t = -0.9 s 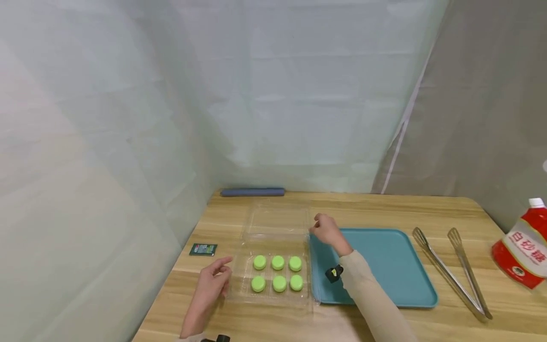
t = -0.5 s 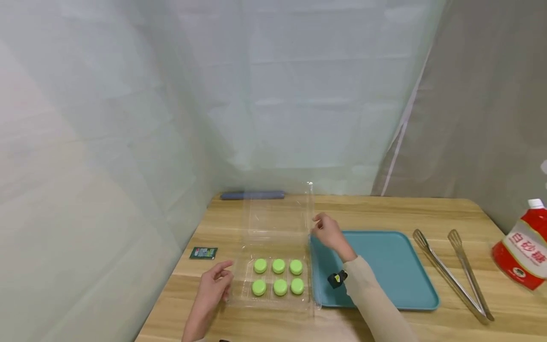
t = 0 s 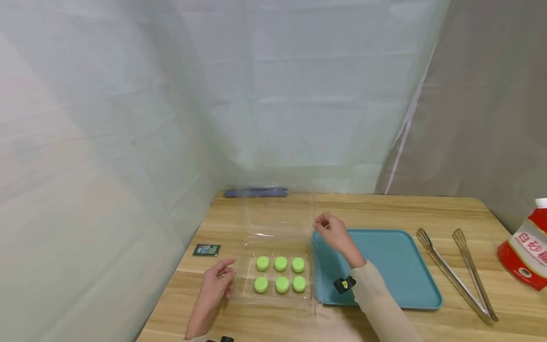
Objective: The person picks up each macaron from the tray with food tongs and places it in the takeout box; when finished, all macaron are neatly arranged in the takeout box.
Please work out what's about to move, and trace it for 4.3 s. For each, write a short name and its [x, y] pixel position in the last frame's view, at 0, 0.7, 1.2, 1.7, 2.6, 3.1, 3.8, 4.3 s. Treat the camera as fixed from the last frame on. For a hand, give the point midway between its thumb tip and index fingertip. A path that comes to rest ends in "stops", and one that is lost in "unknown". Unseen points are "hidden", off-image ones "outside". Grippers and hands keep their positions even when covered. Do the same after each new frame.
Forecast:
clear plastic hinged takeout box: [278, 255] [276, 263] [276, 267] stops
left hand: [225, 268] [225, 268] [224, 270] [214, 268] [220, 285] stops
right hand: [306, 225] [312, 237] [310, 247] [310, 261] [310, 290] [311, 292] [310, 306] [310, 305]

